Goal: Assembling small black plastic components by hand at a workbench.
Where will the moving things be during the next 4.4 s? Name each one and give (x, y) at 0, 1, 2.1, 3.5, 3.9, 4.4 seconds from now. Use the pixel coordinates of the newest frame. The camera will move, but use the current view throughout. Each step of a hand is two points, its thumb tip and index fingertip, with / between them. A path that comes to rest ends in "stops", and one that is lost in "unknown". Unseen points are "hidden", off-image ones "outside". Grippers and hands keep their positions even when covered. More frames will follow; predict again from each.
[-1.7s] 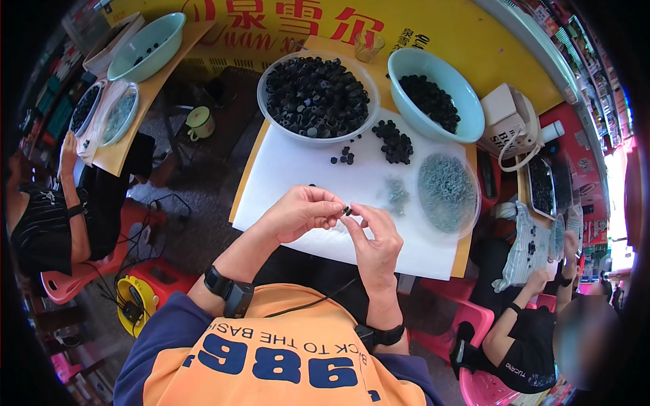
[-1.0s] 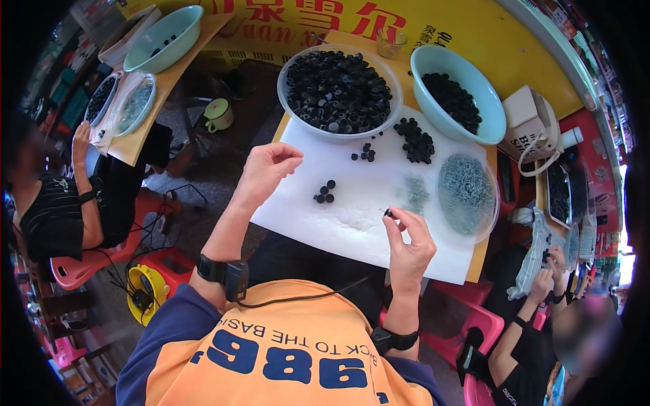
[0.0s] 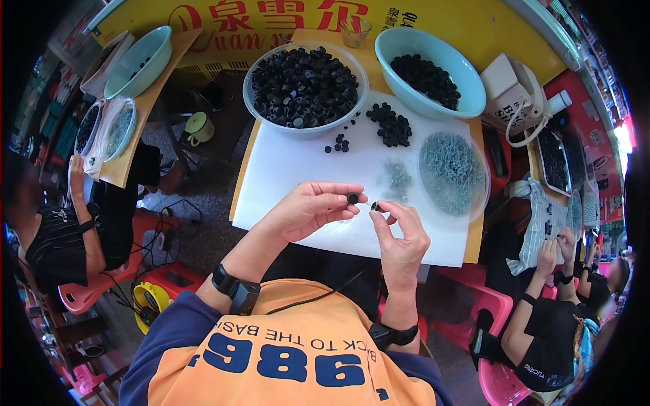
small black plastic insert: (375, 206) (360, 212) (348, 222) stops
round black plastic cap: (352, 198) (349, 209) (347, 220) stops
left hand: (344, 196)/(357, 187) (340, 203)/(347, 199) (339, 213)/(351, 197) (343, 220)/(349, 200) (342, 207)/(349, 196) (341, 212)/(348, 192)
right hand: (372, 214)/(381, 202) (358, 219)/(365, 207) (346, 230)/(352, 209) (340, 228)/(347, 217) stops

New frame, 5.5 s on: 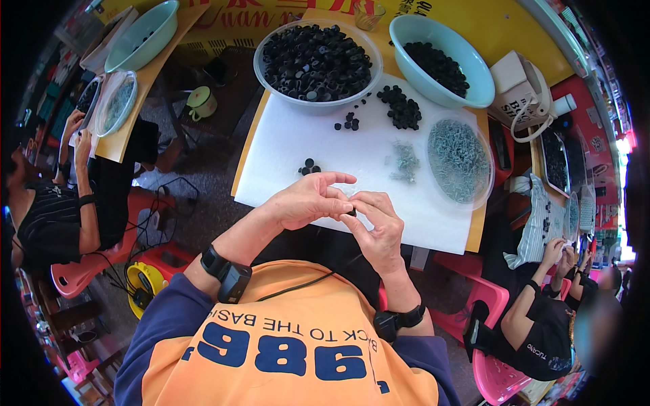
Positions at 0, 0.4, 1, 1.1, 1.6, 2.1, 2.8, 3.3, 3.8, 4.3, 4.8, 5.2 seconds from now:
small black plastic insert: (352, 212) (359, 192) (364, 194) (365, 196) (373, 183) (379, 180) (365, 180) (365, 187) (372, 188) (364, 191) (356, 192) (353, 193)
round black plastic cap: (351, 211) (357, 191) (362, 193) (363, 195) (371, 182) (353, 168) (356, 186) (354, 186) (353, 186) (349, 188) stops
left hand: (348, 203)/(353, 181) (348, 186)/(359, 179) (351, 187)/(362, 183) (352, 188)/(363, 185) (362, 183)/(368, 174) (354, 173)/(361, 163) (352, 171)/(358, 178) (351, 179)/(359, 184) (342, 182)/(354, 176) (339, 181)/(350, 179) stops
right hand: (344, 214)/(350, 201) (356, 201)/(364, 186) (362, 201)/(369, 191) (363, 202)/(369, 192) (367, 190)/(376, 180) (373, 185)/(379, 178) (365, 189)/(374, 180) (366, 194)/(370, 181) (370, 195)/(377, 183) (362, 198)/(370, 186) (356, 198)/(361, 188) (351, 201)/(361, 189)

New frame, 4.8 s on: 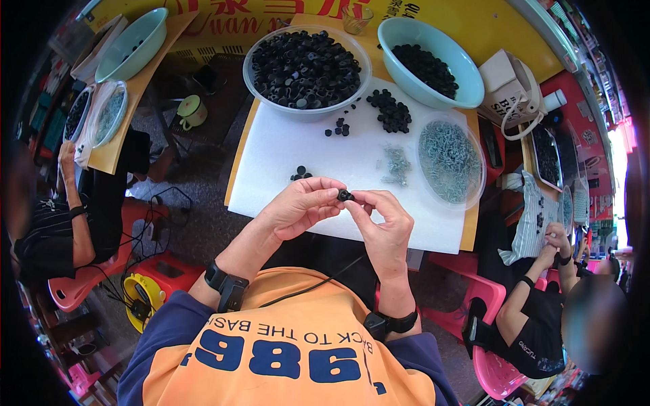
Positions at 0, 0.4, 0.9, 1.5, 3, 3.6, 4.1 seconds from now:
small black plastic insert: (349, 197) (346, 198) (344, 210) (340, 213) hidden hidden hidden
round black plastic cap: (342, 195) (344, 197) (343, 210) (339, 213) hidden hidden hidden
small black plastic insert: hidden hidden hidden hidden (348, 132) (403, 174) (426, 209)
left hand: (333, 187)/(340, 185) (333, 191)/(343, 187) (338, 201)/(346, 183) (334, 206)/(344, 188) (270, 154)/(272, 148) (324, 173)/(326, 168) (369, 159)/(371, 155)
right hand: (349, 203)/(354, 193) (345, 206)/(354, 194) (338, 221)/(341, 199) (333, 220)/(338, 202) (348, 141)/(352, 131) (406, 175)/(400, 165) (428, 213)/(426, 199)

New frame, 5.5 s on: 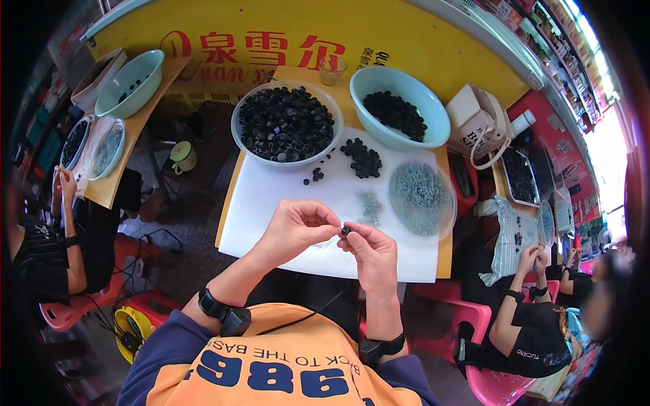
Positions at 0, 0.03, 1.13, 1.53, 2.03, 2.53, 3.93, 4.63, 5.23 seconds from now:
small black plastic insert: (345, 230) (344, 230) (317, 229) (321, 229) (325, 224) (345, 222) (335, 230) (330, 231) (324, 237)
round black plastic cap: hidden hidden hidden hidden hidden (283, 216) (319, 226) (323, 229) (324, 235)
tiny metal spring: (340, 227) (338, 227) (322, 228) (316, 229) (320, 223) (340, 221) (329, 228) hidden hidden
left hand: (335, 227)/(335, 224) (333, 227)/(334, 224) (312, 223)/(314, 226) (311, 224)/(315, 226) (309, 218)/(316, 217) (279, 216)/(280, 210) (307, 216)/(319, 220) (312, 223)/(319, 220) (313, 229)/(320, 223)
right hand: (350, 232)/(344, 222) (348, 232)/(343, 222) (320, 233)/(321, 221) (321, 237)/(325, 221) (325, 232)/(327, 219) (344, 229)/(347, 217) (333, 236)/(340, 224) (329, 238)/(335, 224) (321, 244)/(331, 226)

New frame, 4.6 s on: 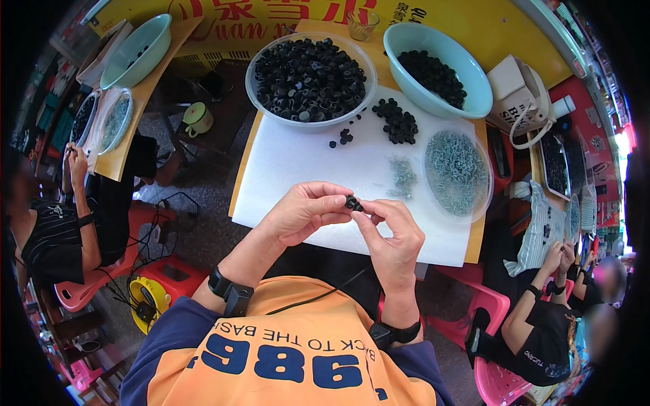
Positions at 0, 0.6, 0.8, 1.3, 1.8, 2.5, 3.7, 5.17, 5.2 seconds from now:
small black plastic insert: (359, 207) (351, 212) (351, 217) (348, 223) (342, 231) (349, 218) hidden hidden hidden
round black plastic cap: (350, 202) (350, 210) (350, 216) (347, 222) (342, 231) (348, 218) hidden hidden hidden
small black plastic insert: hidden hidden hidden hidden hidden hidden (346, 158) (401, 206) (399, 205)
left hand: (338, 195)/(346, 191) (339, 203)/(347, 196) (344, 208)/(351, 190) (342, 216)/(353, 195) (336, 225)/(351, 203) (341, 211)/(351, 196) (312, 196)/(316, 187) (380, 196)/(385, 192) (381, 200)/(385, 196)
right hand: (357, 214)/(364, 200) (347, 220)/(360, 201) (343, 228)/(352, 202) (341, 232)/(345, 212) (335, 240)/(338, 221) (340, 224)/(347, 207) (341, 167)/(344, 160) (401, 213)/(403, 198) (399, 213)/(401, 197)

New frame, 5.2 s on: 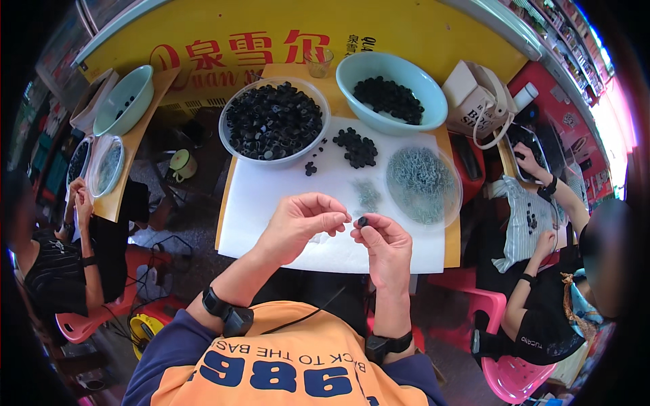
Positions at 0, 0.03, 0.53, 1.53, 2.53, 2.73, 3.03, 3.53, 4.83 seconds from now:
small black plastic insert: (362, 221) (359, 220) (341, 217) (357, 215) (345, 223) (341, 223) (334, 224) (331, 229) (327, 232)
round black plastic cap: hidden hidden hidden (314, 211) (324, 223) (322, 223) (324, 224) (326, 227) (325, 230)
tiny metal spring: (350, 217) (348, 217) (334, 215) (351, 214) (340, 222) (335, 222) (329, 224) hidden hidden
left hand: (337, 213)/(342, 210) (338, 217)/(342, 213) (325, 216)/(329, 211) (312, 203)/(315, 197) (313, 219)/(328, 211) (311, 217)/(324, 212) (312, 217)/(324, 215) (314, 220)/(323, 218) (315, 226)/(324, 220)
right hand: (362, 227)/(363, 213) (360, 227)/(361, 213) (343, 224)/(342, 209) (355, 222)/(357, 209) (344, 229)/(350, 217) (339, 231)/(345, 217) (333, 232)/(339, 219) (331, 235)/(333, 222) (325, 239)/(333, 218)

